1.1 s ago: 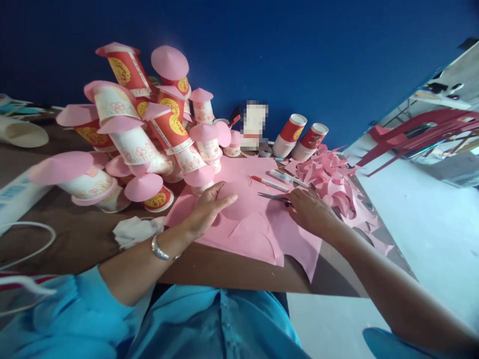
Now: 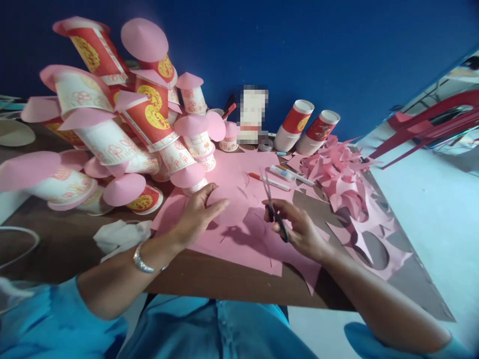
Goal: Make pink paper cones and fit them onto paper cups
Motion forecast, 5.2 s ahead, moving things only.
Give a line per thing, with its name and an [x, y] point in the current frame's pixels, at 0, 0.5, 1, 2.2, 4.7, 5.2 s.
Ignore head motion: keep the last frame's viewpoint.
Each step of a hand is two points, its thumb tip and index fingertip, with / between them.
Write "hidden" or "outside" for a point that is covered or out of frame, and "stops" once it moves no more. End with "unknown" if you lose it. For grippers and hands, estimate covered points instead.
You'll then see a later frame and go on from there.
black-handled scissors: [271, 207] [260, 215] [259, 214] [260, 216] stops
right hand: [269, 225]/[263, 207] [257, 232]/[253, 215] [258, 231]/[252, 218] [260, 233]/[253, 221] [260, 232]/[263, 237] [261, 232]/[257, 231]

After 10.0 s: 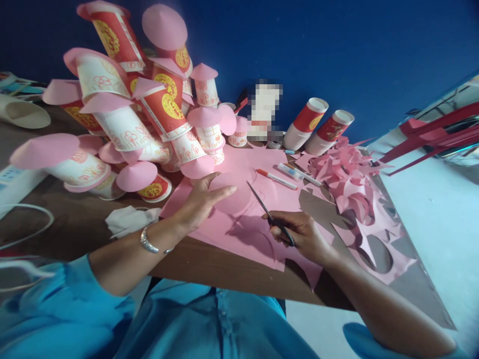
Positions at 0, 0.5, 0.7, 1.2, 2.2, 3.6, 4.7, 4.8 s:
pink paper circle: [231, 193] [231, 193] [233, 195] [231, 193] [233, 196] [242, 202] stops
black-handled scissors: [268, 213] [268, 214] [268, 214] [269, 214] [360, 182] hidden [302, 197] [302, 197]
left hand: [240, 185]/[233, 182] [238, 184]/[231, 181] [239, 188]/[232, 181] [239, 187]/[231, 182] [243, 192]/[230, 192] [241, 200]/[238, 190] [239, 200]/[236, 197] [238, 200]/[236, 198]
right hand: [267, 229]/[261, 221] [267, 230]/[260, 221] [267, 230]/[261, 221] [267, 229]/[261, 221] [365, 184]/[325, 162] unknown

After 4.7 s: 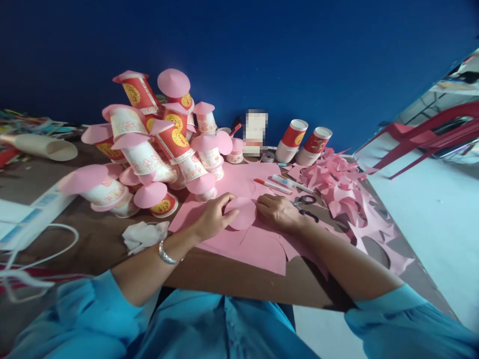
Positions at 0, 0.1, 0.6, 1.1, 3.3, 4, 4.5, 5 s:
pink paper circle: [240, 213] [240, 213] [238, 218] [239, 219] [224, 227] [235, 218] [236, 210] [235, 214]
left hand: [239, 210]/[236, 208] [238, 210]/[236, 209] [236, 213]/[235, 212] [234, 212]/[234, 213] [220, 225]/[214, 217] [229, 214]/[230, 202] [230, 206]/[235, 197] [227, 213]/[233, 210]
right hand: [256, 209]/[258, 213] [256, 209]/[259, 213] [256, 211]/[250, 206] [255, 210]/[249, 201] [256, 206]/[254, 208] [292, 183]/[287, 184] [296, 190]/[293, 188] unknown

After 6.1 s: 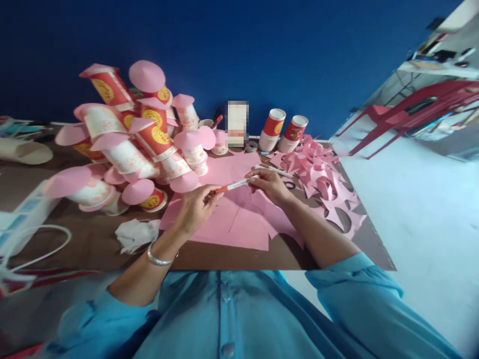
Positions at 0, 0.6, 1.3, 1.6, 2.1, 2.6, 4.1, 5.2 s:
pink paper circle: [221, 204] [221, 204] [221, 204] [223, 199] [223, 201] [226, 194] [223, 184] [226, 188]
black-handled scissors: [281, 181] [278, 185] [276, 187] [277, 190] [278, 180] [237, 180] [254, 187] [244, 192]
white pen with red cap: [237, 184] [249, 175] [250, 170] stops
left hand: [222, 193]/[222, 188] [222, 201]/[227, 192] [218, 207]/[222, 193] [218, 206]/[218, 188] [218, 206]/[221, 196] [228, 198]/[225, 194] [224, 184]/[219, 190] [227, 187]/[222, 193]
right hand: [248, 177]/[245, 178] [266, 176]/[260, 166] [290, 196]/[282, 186] [296, 195]/[282, 186] [282, 190]/[278, 178] [238, 196]/[240, 178] [260, 200]/[252, 191] [256, 203]/[245, 197]

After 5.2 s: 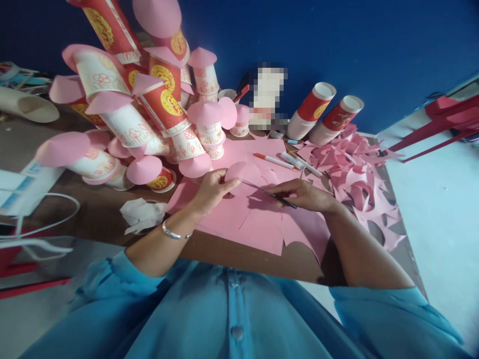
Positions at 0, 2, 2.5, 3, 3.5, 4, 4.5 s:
pink paper circle: [242, 179] [252, 188] [259, 194] [242, 205] [238, 215] [248, 197] [248, 197]
black-handled scissors: [270, 193] [295, 183] [300, 187] [309, 194] stops
left hand: [245, 180]/[237, 183] [246, 182]/[240, 188] [251, 189]/[245, 186] [237, 201]/[232, 184] [228, 215]/[235, 208] [243, 193]/[245, 193] [250, 188]/[255, 190]
right hand: [275, 201]/[262, 192] [305, 188]/[291, 175] [276, 184]/[272, 171] [261, 198]/[253, 189] [259, 192]/[253, 188] [288, 165]/[280, 166] [289, 157]/[290, 153]

